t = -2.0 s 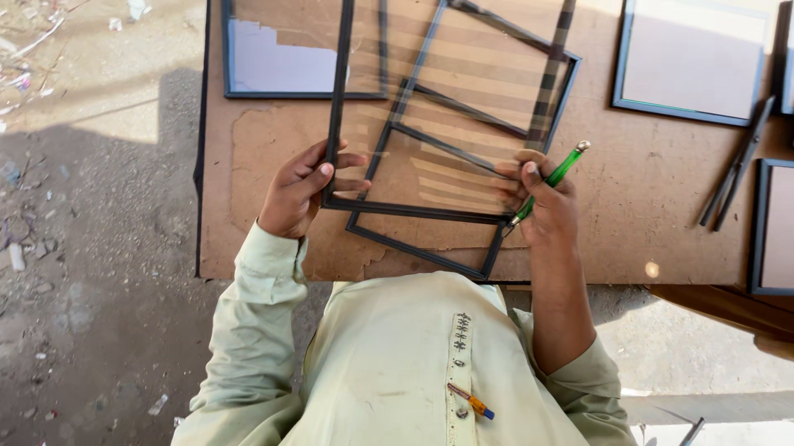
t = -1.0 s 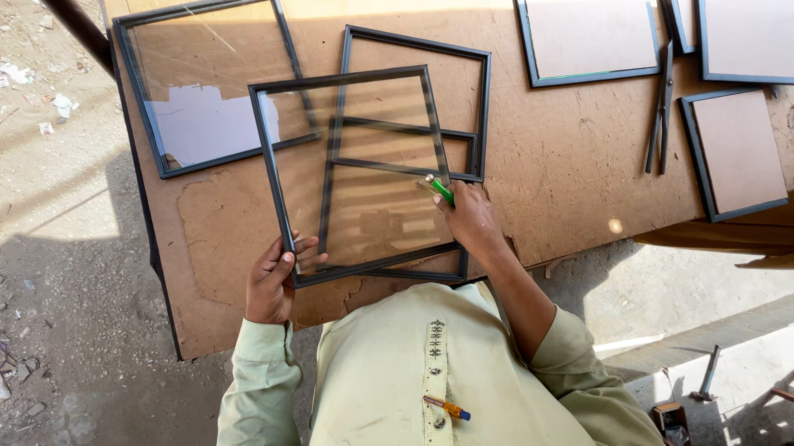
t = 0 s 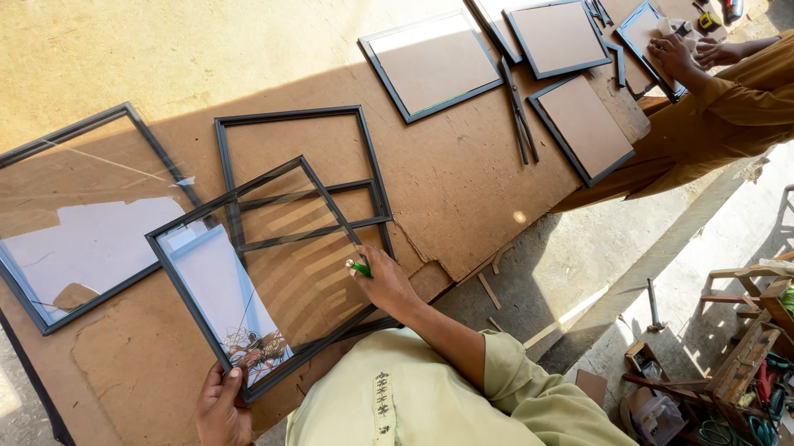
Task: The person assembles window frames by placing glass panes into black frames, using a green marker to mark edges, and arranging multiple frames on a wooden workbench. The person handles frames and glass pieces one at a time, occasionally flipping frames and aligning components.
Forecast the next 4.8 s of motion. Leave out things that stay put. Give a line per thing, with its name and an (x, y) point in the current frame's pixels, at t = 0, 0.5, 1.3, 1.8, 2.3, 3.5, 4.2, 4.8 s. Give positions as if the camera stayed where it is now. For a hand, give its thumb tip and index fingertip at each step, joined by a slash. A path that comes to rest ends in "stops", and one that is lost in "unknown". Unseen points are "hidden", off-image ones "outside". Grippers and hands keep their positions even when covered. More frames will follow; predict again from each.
black rectangular frame: (263, 273) (272, 270) (274, 272) (277, 271) (277, 263) (246, 200) hidden hidden
clear glass pane: (263, 273) (272, 270) (274, 272) (277, 271) (276, 261) (366, 165) (456, 165) (453, 170)
green pen-shaped glass cutter: (360, 268) (376, 254) (403, 245) (400, 245) (398, 272) (461, 247) (512, 266) (518, 256)
left hand: (235, 372)/(234, 351) (249, 363)/(244, 344) (248, 371)/(242, 355) (250, 367)/(252, 353) (258, 367)/(260, 348) (234, 297)/(241, 263) (228, 139)/(233, 138) (261, 278)/(228, 281)
right hand: (352, 269)/(361, 247) (365, 257)/(364, 235) (381, 250)/(373, 243) (382, 249)/(375, 239) (381, 282)/(384, 296) (451, 225)/(440, 213) (509, 242)/(500, 232) (514, 231)/(504, 220)

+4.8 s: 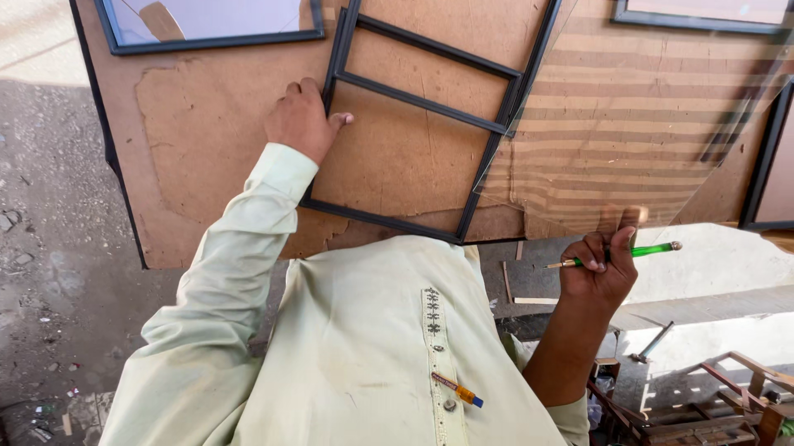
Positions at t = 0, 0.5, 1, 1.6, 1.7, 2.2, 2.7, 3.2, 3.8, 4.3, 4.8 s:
black rectangular frame: (407, 130) (390, 176) (206, 213) (351, 131) (339, 130) (337, 125) (355, 120) (364, 121) (354, 123) (361, 138) (364, 148)
black rectangular frame: (449, 37) (449, 37) (449, 37) (449, 37) (449, 37) (449, 37) (449, 37) (449, 37) (465, 40) (490, 27) outside
clear glass pane: (627, 118) (648, 148) (513, 96) (431, 84) (419, 84) (395, 102) (368, 111) (366, 117) (356, 120) (365, 135) (366, 143)
green pen-shaped glass cutter: (618, 255) (613, 288) (560, 247) (497, 231) (497, 228) (485, 219) (476, 194) (469, 199) (563, 89) (604, 59) (606, 41)
left hand: (344, 116)/(311, 100) (290, 136)/(300, 136) (78, 252)/(105, 226) (233, 155)/(254, 130) (232, 149)/(253, 123) (230, 137)/(253, 115) (266, 131)/(284, 122) (294, 138)/(291, 129) (289, 150)/(286, 131) (292, 165)/(285, 146) (298, 164)/(295, 146)
right hand: (636, 230)/(635, 211) (631, 263)/(632, 246) (564, 220)/(559, 212) (491, 204)/(485, 183) (488, 200)/(483, 181) (475, 194)/(471, 175) (458, 175)/(451, 163) (446, 186)/(440, 213) (540, 97)/(563, 103) (586, 41)/(574, 48) (604, 8)/(586, 16)

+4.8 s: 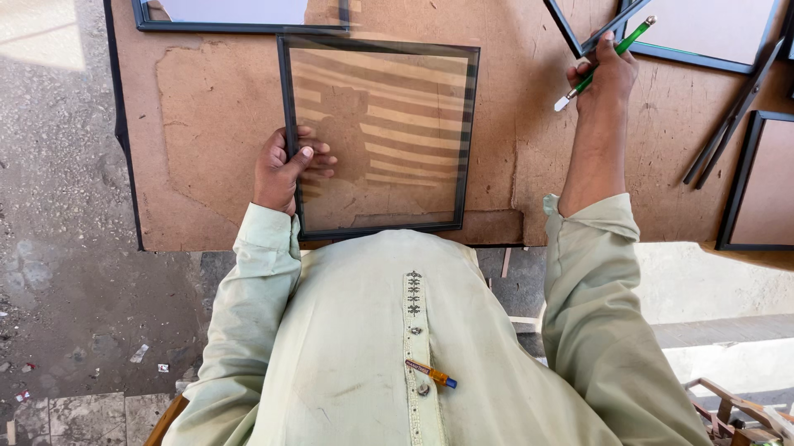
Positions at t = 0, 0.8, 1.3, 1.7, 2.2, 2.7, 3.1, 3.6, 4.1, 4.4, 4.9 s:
black rectangular frame: (378, 139) (465, 91) (468, 85) (462, 48) (435, 83) (425, 127) (435, 134) (420, 137) (409, 133) (418, 132) (443, 105)
black rectangular frame: (589, 10) outside stops
clear glass pane: (378, 136) (459, 96) (462, 91) (456, 53) (428, 87) (425, 126) (434, 135) (422, 138) (414, 135) (420, 133) (446, 104)
green pen-shaped glass cutter: (608, 62) (532, 127) (522, 123) (525, 118) (520, 140) (518, 163) (530, 162) (541, 147) (509, 151) (527, 152) (537, 129)
left hand: (309, 150)/(307, 133) (313, 111)/(306, 105) (316, 110)/(305, 104) (317, 102)/(311, 101) (333, 114)/(330, 113) (362, 138)/(361, 137) (370, 136)/(371, 136) (363, 130)/(362, 130) (358, 137)/(358, 140) (361, 136)/(362, 136) (390, 107)/(387, 110)
right hand: (608, 31)/(590, 38) (509, 121)/(507, 109) (498, 111)/(503, 91) (492, 105)/(495, 105) (487, 129)/(491, 126) (500, 162)/(502, 164) (510, 165)/(515, 161) (523, 157)/(521, 149) (501, 155)/(518, 148) (517, 149)/(517, 140) (520, 125)/(514, 123)

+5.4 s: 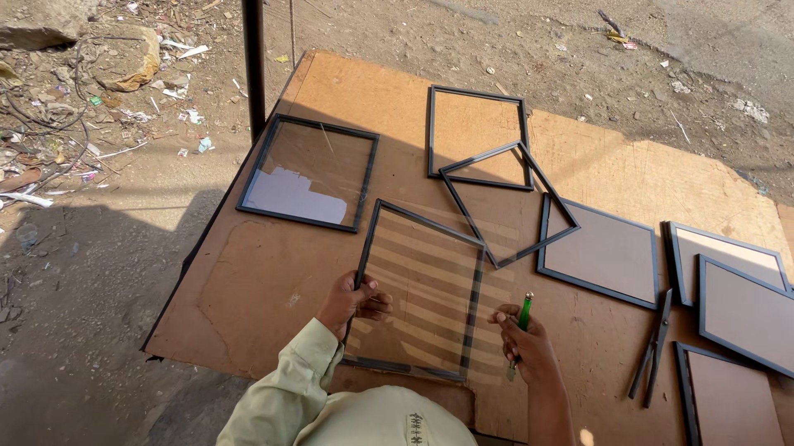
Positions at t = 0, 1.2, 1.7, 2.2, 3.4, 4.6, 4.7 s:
black rectangular frame: (416, 291) (414, 307) (416, 317) (416, 317) (416, 317) (413, 325) (414, 325)
clear glass pane: (447, 295) (453, 298) (429, 279) (337, 266) (420, 320) (417, 327) (417, 328)
green pen-shaped glass cutter: (522, 326) (533, 351) (523, 328) (455, 311) (505, 361) stops
left hand: (372, 280)/(373, 285) (355, 293)/(361, 294) (377, 258)/(416, 267) (402, 265)/(450, 278) (367, 262)/(362, 264) (346, 302)/(355, 305) (346, 304)/(355, 307)
right hand: (501, 315)/(497, 315) (517, 336)/(512, 331) (500, 315)/(499, 315) (441, 312)/(437, 312) (483, 352)/(482, 349) stops

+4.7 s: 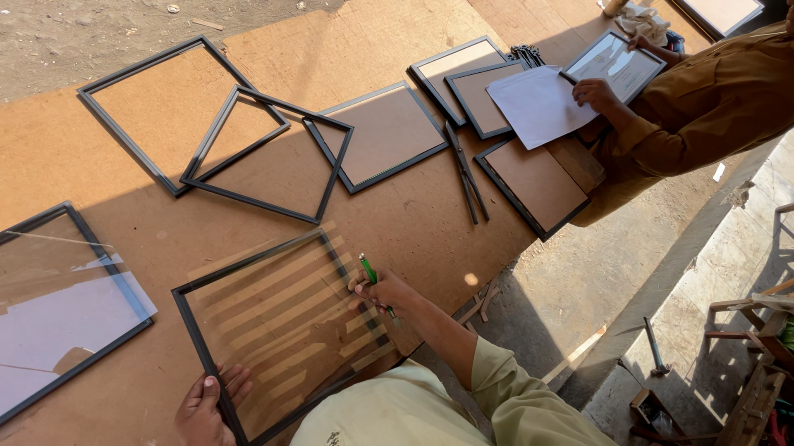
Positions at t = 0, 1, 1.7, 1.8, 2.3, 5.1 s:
black rectangular frame: (284, 332) (285, 333) (285, 314) (282, 316) (282, 312) (263, 307)
clear glass pane: (293, 327) (289, 330) (288, 311) (286, 313) (284, 310) (270, 306)
green pen-shaped glass cutter: (375, 280) (366, 276) (365, 274) (360, 274) (350, 264) hidden
left hand: (208, 378)/(222, 369) (221, 372)/(224, 364) (232, 362)/(231, 356) (230, 361)/(230, 354) (230, 360)/(227, 355) (224, 365)/(227, 360)
right hand: (356, 288)/(354, 290) (349, 288)/(349, 288) (343, 275)/(345, 274) (337, 277)/(339, 274) (345, 276)/(358, 268) unknown

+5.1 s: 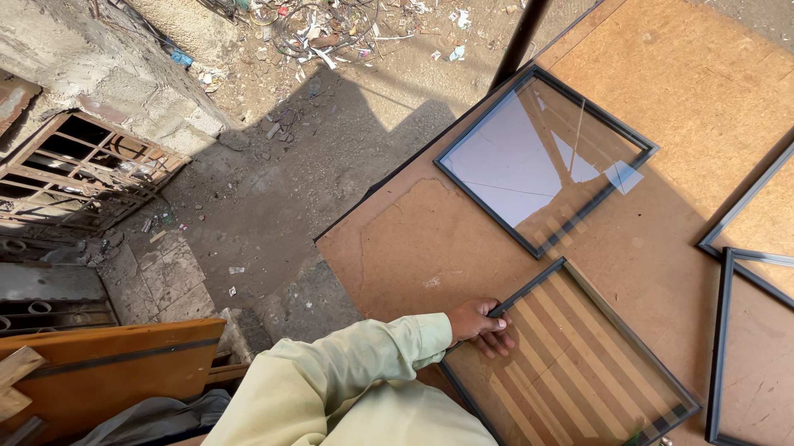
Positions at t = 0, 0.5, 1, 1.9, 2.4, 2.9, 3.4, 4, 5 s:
black rectangular frame: (571, 365) (570, 364) (577, 368) (534, 351) (536, 356) (535, 335) (532, 330) (534, 334) (533, 346)
clear glass pane: (571, 365) (570, 364) (577, 368) (534, 351) (536, 356) (535, 335) (532, 330) (534, 334) (533, 346)
left hand: (503, 323)/(506, 323) (510, 317)/(511, 317) (519, 308)/(521, 310) (502, 302)/(499, 304) (501, 309)/(500, 313) (512, 299)/(511, 300) (500, 299)/(504, 296) (499, 298)/(498, 302) (495, 303)/(494, 308)

